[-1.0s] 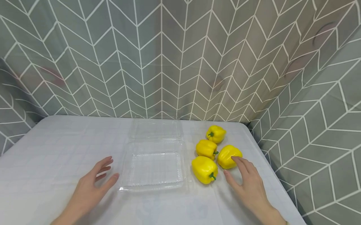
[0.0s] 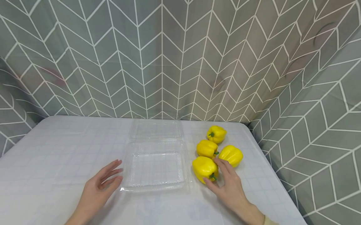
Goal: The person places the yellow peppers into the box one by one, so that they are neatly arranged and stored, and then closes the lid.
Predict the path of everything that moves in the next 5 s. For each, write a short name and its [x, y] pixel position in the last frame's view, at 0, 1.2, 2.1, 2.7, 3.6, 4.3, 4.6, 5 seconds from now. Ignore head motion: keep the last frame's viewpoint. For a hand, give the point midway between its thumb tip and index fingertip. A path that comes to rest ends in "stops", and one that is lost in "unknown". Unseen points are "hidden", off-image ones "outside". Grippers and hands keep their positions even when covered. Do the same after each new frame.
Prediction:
yellow bell pepper: [205, 170] [205, 170] [205, 170] [206, 168] [204, 158] [193, 155] [187, 154] [181, 153]
right hand: [208, 171] [207, 172] [208, 172] [211, 171] [208, 161] [197, 158] [192, 157] [184, 156]

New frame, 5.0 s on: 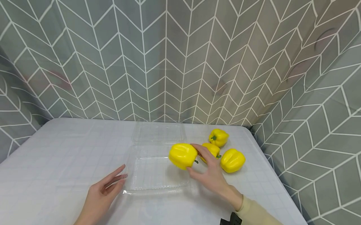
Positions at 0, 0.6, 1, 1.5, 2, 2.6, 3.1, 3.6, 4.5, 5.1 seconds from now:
yellow bell pepper: [183, 156] [175, 156] [172, 158] [170, 160] [169, 162] [170, 159] stops
right hand: [187, 158] [178, 158] [175, 159] [174, 161] [173, 163] [174, 159] [175, 158] [176, 157] [178, 157] [185, 156]

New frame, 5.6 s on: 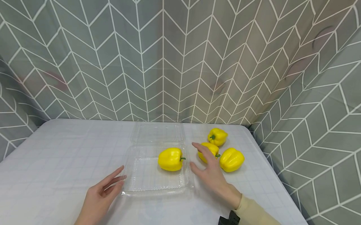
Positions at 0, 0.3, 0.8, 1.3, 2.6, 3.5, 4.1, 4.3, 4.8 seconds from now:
right hand: [190, 154] [195, 153] [203, 152] [209, 151] [210, 153] stops

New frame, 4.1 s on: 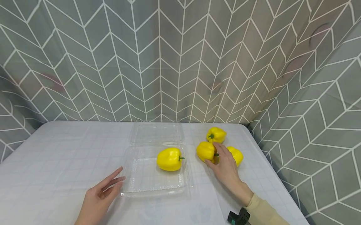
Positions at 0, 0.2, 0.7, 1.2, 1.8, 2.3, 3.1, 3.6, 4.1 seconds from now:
yellow bell pepper: [206, 152] [207, 152] [206, 152] [206, 153] [205, 152] [204, 151] [202, 150] [200, 148] [197, 148]
right hand: [209, 153] [209, 153] [209, 154] [209, 154] [208, 153] [207, 153] [206, 151] [203, 150] [201, 149]

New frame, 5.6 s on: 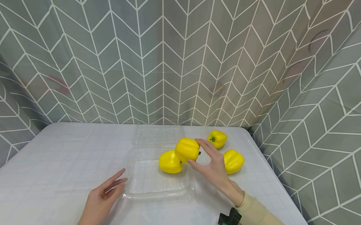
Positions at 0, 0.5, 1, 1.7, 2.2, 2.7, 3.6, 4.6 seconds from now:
yellow bell pepper: [187, 151] [184, 151] [179, 152] [170, 153] [161, 156] [152, 159] [144, 164] [143, 171]
right hand: [190, 152] [187, 152] [182, 153] [173, 155] [163, 158] [154, 160] [145, 164] [143, 171]

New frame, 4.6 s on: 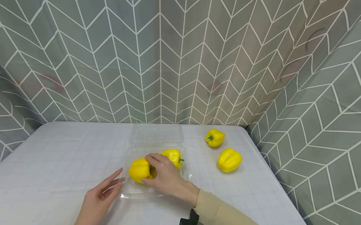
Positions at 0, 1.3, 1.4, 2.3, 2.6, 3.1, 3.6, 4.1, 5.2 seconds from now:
yellow bell pepper: [140, 170] [142, 166] [142, 166] [142, 164] stops
right hand: [140, 170] [144, 166] [144, 166] [146, 164] [147, 163] [147, 163] [147, 161] [153, 161] [184, 157]

